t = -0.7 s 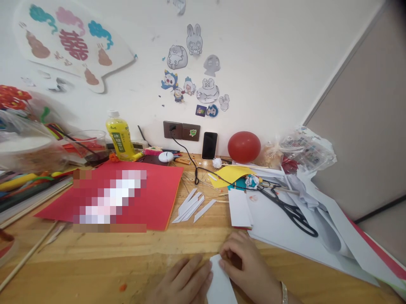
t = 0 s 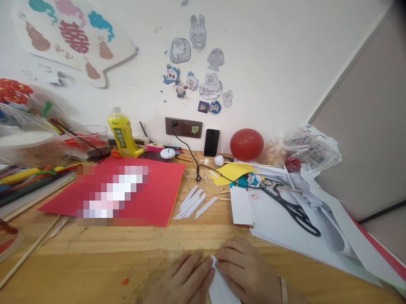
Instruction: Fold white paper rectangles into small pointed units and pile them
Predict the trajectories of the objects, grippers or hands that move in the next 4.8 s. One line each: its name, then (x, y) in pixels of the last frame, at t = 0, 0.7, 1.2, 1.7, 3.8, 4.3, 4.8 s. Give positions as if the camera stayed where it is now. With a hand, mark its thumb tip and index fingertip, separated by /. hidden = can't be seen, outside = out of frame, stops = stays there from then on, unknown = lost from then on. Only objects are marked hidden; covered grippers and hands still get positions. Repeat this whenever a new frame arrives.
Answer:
white folded paper piece: (220, 286) (221, 287) (220, 289) (220, 290) (210, 260) stops
left hand: (205, 287)/(213, 272) (210, 299)/(213, 271) (211, 301)/(215, 270) (196, 297)/(214, 271) unknown
right hand: (221, 267)/(212, 275) (224, 262)/(212, 263) (222, 266)/(212, 265) (223, 268)/(210, 263) (213, 280)/(219, 280) (225, 276)/(224, 277) (222, 278)/(221, 273)

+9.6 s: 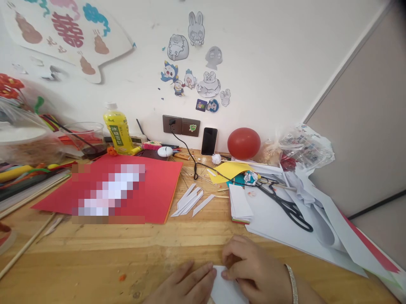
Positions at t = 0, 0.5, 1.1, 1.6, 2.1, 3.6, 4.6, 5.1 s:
white folded paper piece: (225, 287) (209, 269) (206, 260) (206, 259) (204, 260) (205, 261) (204, 260) (207, 252)
right hand: (239, 274)/(225, 284) (221, 280)/(228, 278) (222, 269)/(222, 273) (222, 261)/(223, 268) (216, 258)/(214, 268) (233, 267)/(221, 278) (211, 280)/(213, 280) (222, 254)/(217, 259)

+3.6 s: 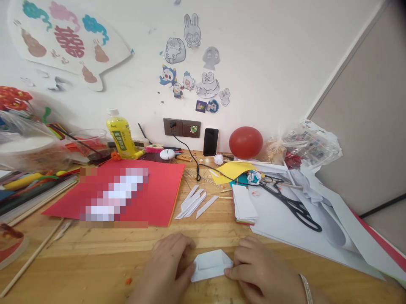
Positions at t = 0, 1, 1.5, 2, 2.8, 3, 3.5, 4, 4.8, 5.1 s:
white folded paper piece: (211, 264) (209, 263) (211, 255) (210, 257) (211, 257) (211, 257) (211, 254) (211, 254) (210, 250) (210, 250)
right hand: (239, 270)/(227, 281) (217, 283)/(219, 283) (227, 257)/(222, 262) (226, 260)/(218, 259) (226, 254)/(223, 264) (226, 254)/(222, 264) (226, 257)/(221, 265) (228, 254)/(223, 265) (228, 252)/(227, 256) (229, 250)/(228, 255)

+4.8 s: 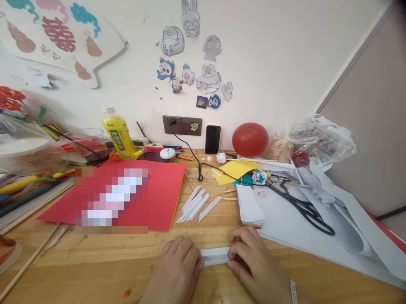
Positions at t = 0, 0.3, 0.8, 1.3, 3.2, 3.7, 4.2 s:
left hand: (196, 254)/(199, 269) (194, 253)/(198, 266) (193, 252)/(195, 265) (192, 252)/(194, 265) (202, 278)/(217, 265) (199, 281)/(222, 271) (203, 284)/(220, 272)
right hand: (234, 258)/(233, 263) (234, 256)/(234, 262) (235, 255)/(233, 258) (217, 264)/(214, 261) (222, 253)/(230, 266) (229, 256)/(228, 257) (234, 251)/(236, 254)

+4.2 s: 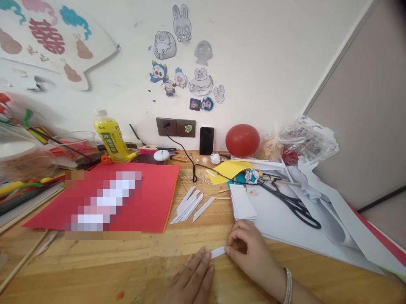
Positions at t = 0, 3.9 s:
white folded paper piece: (214, 253) (212, 272)
left hand: (196, 282)/(214, 269) (198, 275)/(191, 296)
right hand: (228, 249)/(229, 252) (229, 272)/(228, 282)

